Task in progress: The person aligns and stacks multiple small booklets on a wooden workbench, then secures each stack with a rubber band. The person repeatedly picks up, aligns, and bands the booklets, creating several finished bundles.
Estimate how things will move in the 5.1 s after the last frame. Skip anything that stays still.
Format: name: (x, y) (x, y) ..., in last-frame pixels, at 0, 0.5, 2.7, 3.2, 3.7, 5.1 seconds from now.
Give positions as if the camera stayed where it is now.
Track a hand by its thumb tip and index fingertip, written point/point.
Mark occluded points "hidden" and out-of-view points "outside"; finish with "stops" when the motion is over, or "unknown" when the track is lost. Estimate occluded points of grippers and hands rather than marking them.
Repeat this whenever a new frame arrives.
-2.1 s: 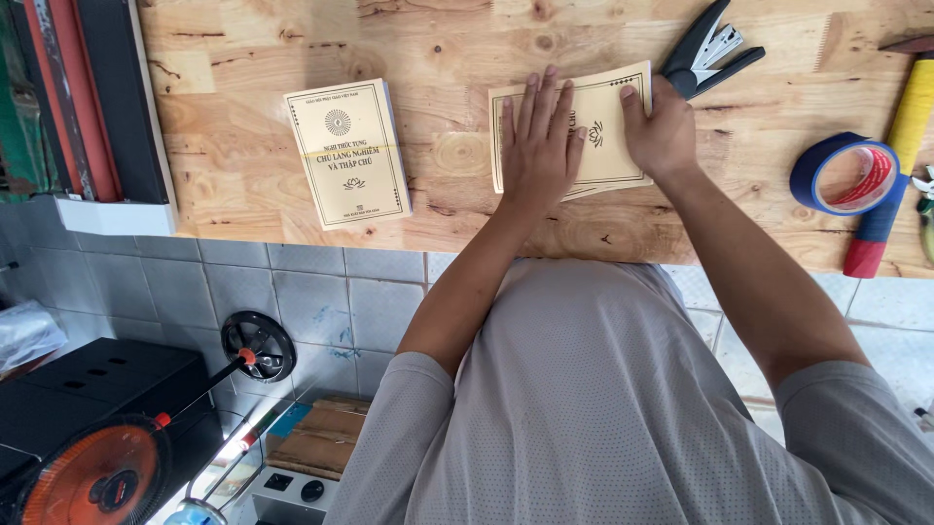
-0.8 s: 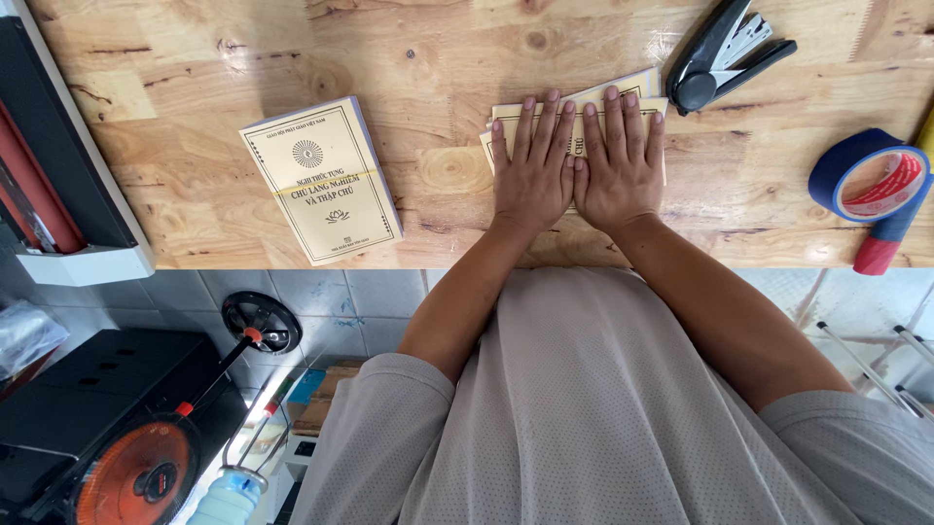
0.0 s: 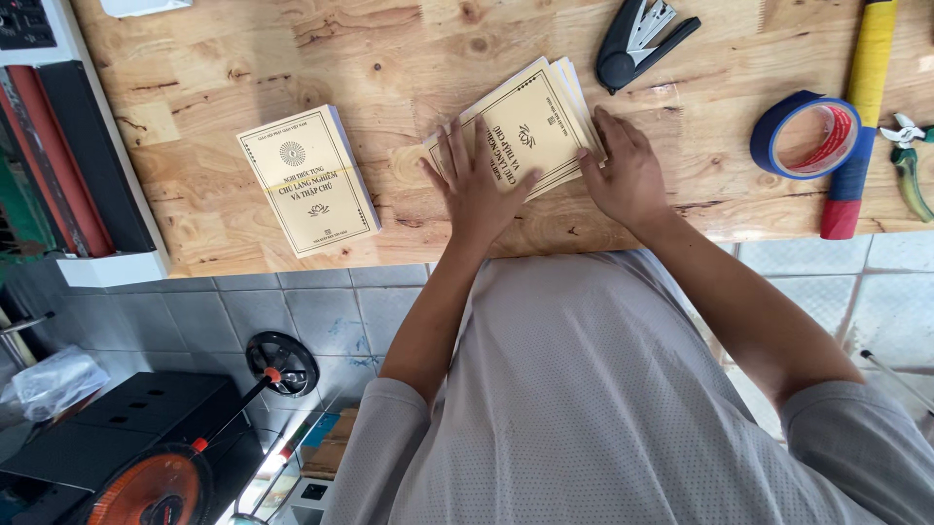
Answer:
stack of cream booklets: (514, 134) (507, 146) (514, 153) (519, 146) (513, 141) (533, 150)
left hand: (537, 176)/(475, 121) (443, 162)/(408, 165) (464, 169)/(429, 141) (488, 219)/(514, 222) (494, 165)/(511, 172) (513, 177)/(469, 124)
right hand: (581, 150)/(599, 108) (597, 137)/(598, 115) unknown

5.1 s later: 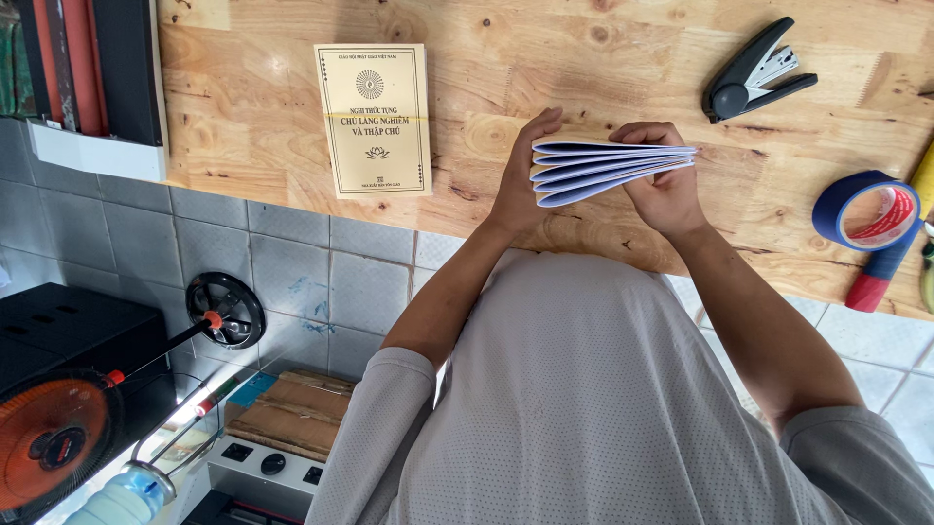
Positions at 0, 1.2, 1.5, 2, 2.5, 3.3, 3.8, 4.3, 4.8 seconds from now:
stack of cream booklets: (610, 168) (576, 141) (576, 141) (576, 141) (576, 141) (582, 136) (576, 135) (570, 150) (596, 146)
cream booklet: hidden outside outside (605, 139) (591, 102) (594, 100) (586, 104) hidden hidden
left hand: (587, 188)/(560, 124) (589, 186)/(589, 180) (559, 167)/(563, 157) (510, 90)/(514, 61) (595, 104)/(598, 50) (587, 111)/(592, 55) (519, 193)/(530, 201) (560, 129)/(535, 137) (585, 183)/(540, 95)
right hand: (618, 164)/(630, 142) outside outside (681, 170)/(641, 157) (640, 135)/(612, 111) (591, 105)/(615, 56) (560, 99)/(571, 48) (595, 127)/(628, 99) (618, 160)/(626, 130)

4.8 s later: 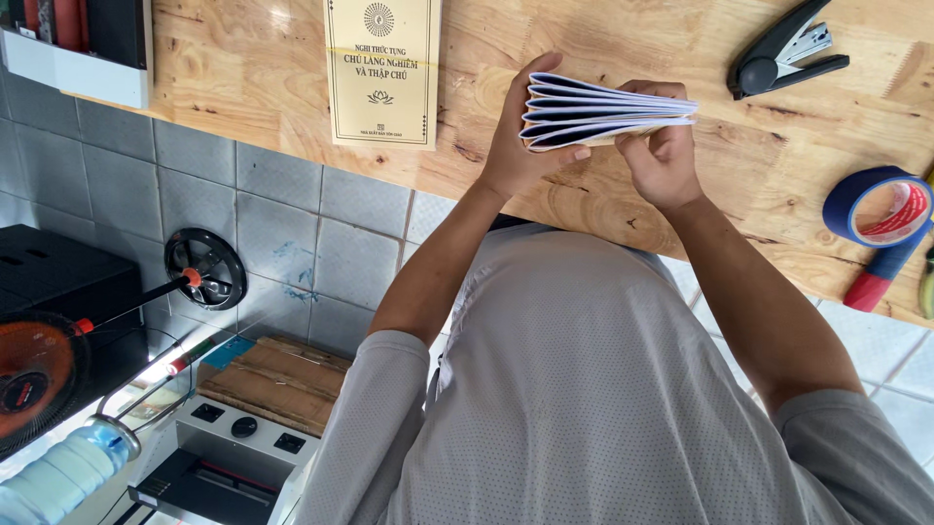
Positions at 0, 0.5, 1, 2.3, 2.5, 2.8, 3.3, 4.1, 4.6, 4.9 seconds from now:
stack of cream booklets: (606, 114) (601, 126) (593, 113) (536, 174) (525, 199) (522, 227) (541, 269) (546, 266) (542, 257) (542, 265)
yellow rubber band: hidden hidden hidden outside outside (624, 12) (602, 134) stops
left hand: (590, 153)/(552, 55) (564, 156)/(544, 88) (554, 73)/(542, 79) (537, 49)/(590, 70) (522, 64)/(578, 58) (520, 101)/(554, 38) (563, 145)/(589, 150) (567, 141)/(597, 130) (565, 132)/(594, 135) (563, 144)/(577, 164)
right hand: (626, 133)/(639, 100) (616, 134)/(633, 109) (619, 118)/(623, 94) outside outside (616, 5)/(621, 2) (629, 139)/(638, 129) (620, 144)/(625, 135) (622, 151)/(619, 144) (630, 129)/(622, 127)

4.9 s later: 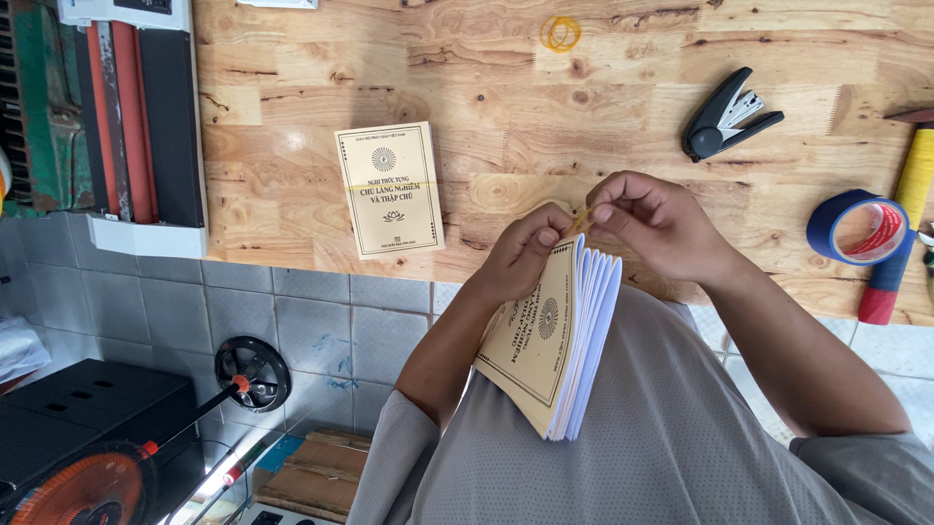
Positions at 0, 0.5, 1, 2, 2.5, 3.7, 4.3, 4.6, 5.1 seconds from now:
stack of cream booklets: (555, 335) (553, 329) (535, 269) (598, 174) (588, 190) (575, 188) (579, 183) stops
yellow rubber band: (578, 222) (605, 198) (552, 272) (592, 188) hidden hidden hidden hidden hidden
left hand: (550, 235)/(567, 244) (560, 237)/(559, 240) (529, 187)/(525, 210) (543, 224)/(521, 172) (583, 212)/(542, 149) (571, 208)/(544, 173) (563, 199)/(542, 176) (569, 205)/(543, 178) (586, 212)/(549, 155)
right hand: (603, 213)/(596, 211) (673, 168)/(661, 195) (583, 350)/(584, 324) (640, 161)/(640, 150) (603, 203)/(626, 146) (634, 197)/(649, 174) (646, 194)/(659, 188) (648, 193)/(667, 189) (599, 194)/(611, 150)

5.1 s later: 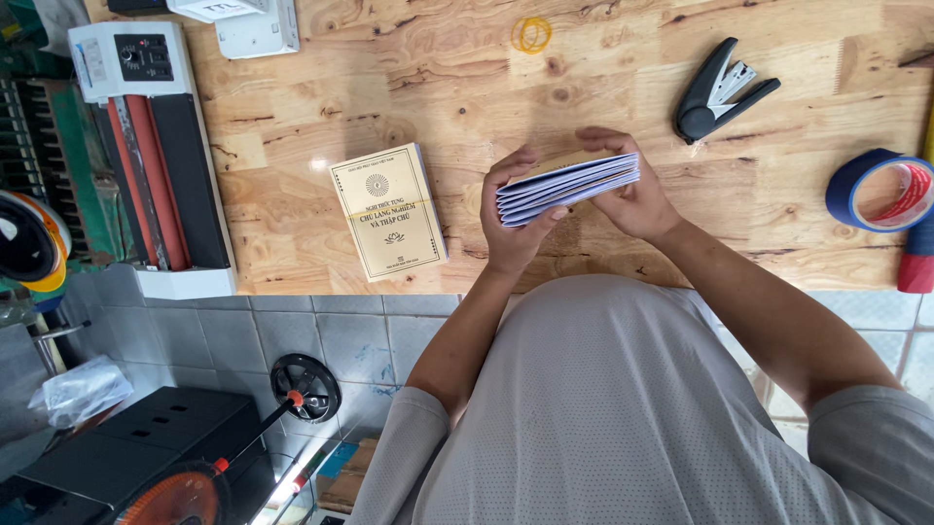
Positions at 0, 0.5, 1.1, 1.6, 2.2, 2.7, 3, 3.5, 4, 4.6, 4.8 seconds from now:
stack of cream booklets: (566, 185) (550, 175) (392, 205) (400, 198) (395, 207) (386, 207) stops
yellow rubber band: hidden (550, 195) (394, 207) (405, 200) (398, 211) hidden hidden hidden hidden hidden hidden
cream booklet with white printed pages: hidden hidden hidden hidden hidden hidden hidden outside outside (683, 122) (587, 189)
cream booklet: hidden hidden hidden hidden hidden hidden hidden outside outside outside (921, 56)
left hand: (569, 211)/(526, 159) (536, 186)/(513, 163) (379, 194)/(343, 193) (380, 188)/(348, 181) (362, 199)/(337, 193) (481, 243)/(458, 222) (634, 222)/(637, 196) (693, 179)/(695, 164) (911, 7)/(886, 47) (584, 169)/(577, 164) (532, 213)/(522, 208)
right hand: (589, 188)/(593, 141) (565, 191)/(566, 163) (401, 206)/(410, 190) (427, 187)/(437, 155) (444, 179)/(440, 165) (659, 169)/(650, 142) outside outside outside outside outside

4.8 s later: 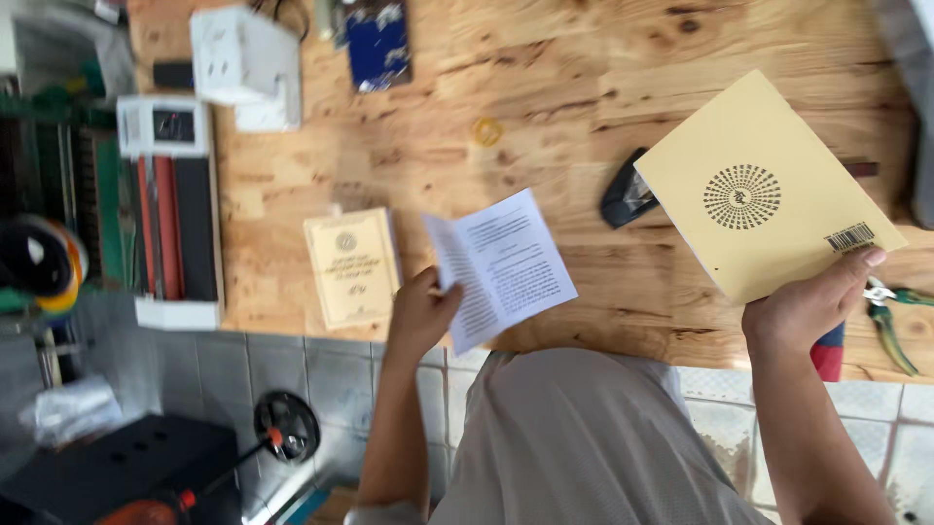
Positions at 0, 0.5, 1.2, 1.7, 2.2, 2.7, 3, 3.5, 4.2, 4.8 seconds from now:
cream booklet with white printed pages: (499, 270) (518, 241) (499, 264) (493, 268) hidden hidden hidden hidden hidden hidden
cream booklet: (766, 187) (526, 214) (526, 237) (516, 253) (522, 251) (523, 251) (524, 251) (521, 257) (508, 271) (531, 256)
left hand: (465, 284)/(459, 278) (531, 290)/(525, 260) (502, 287)/(479, 249) (489, 281)/(482, 251) (490, 275)/(483, 248) (529, 260)/(500, 220) (530, 260)/(501, 221) (527, 265)/(495, 223) (489, 271)/(433, 260) (518, 249)/(492, 241)
right hand: (879, 259)/(843, 208) (556, 282)/(549, 243) (505, 243)/(497, 207) (489, 265)/(481, 234) (494, 267)/(485, 234) (529, 246)/(517, 215) (522, 247)/(522, 210) (520, 257)/(521, 216) outside outside

